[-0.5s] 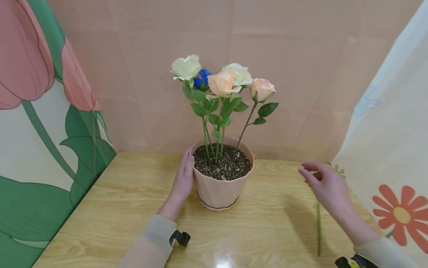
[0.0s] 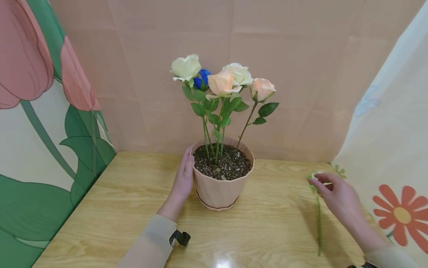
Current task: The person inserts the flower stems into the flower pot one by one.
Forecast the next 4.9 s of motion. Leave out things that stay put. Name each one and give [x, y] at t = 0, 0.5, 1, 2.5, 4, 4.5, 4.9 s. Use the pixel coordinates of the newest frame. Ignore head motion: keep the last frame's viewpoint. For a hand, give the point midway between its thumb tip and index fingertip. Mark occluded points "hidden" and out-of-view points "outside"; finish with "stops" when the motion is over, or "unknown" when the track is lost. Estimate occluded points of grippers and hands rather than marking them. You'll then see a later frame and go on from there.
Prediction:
light green rose with stem: [319, 205] [319, 205] [319, 205] [319, 205] [324, 195] [320, 183] [318, 168]
right hand: [320, 178] [330, 189] [331, 197] [327, 200] [332, 193] [327, 182] [324, 170]

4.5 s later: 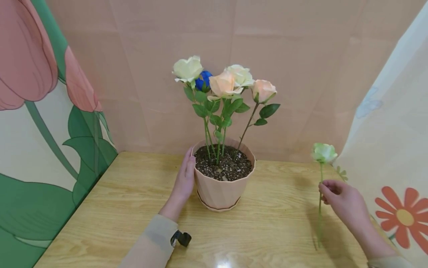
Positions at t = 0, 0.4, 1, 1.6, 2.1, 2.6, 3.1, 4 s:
light green rose with stem: [321, 185] [319, 168] [310, 141] [302, 118] [280, 103] [254, 111] [245, 118] [236, 127]
right hand: [328, 184] [325, 171] [313, 149] [302, 130] [279, 117] [257, 120] [249, 126] [240, 136]

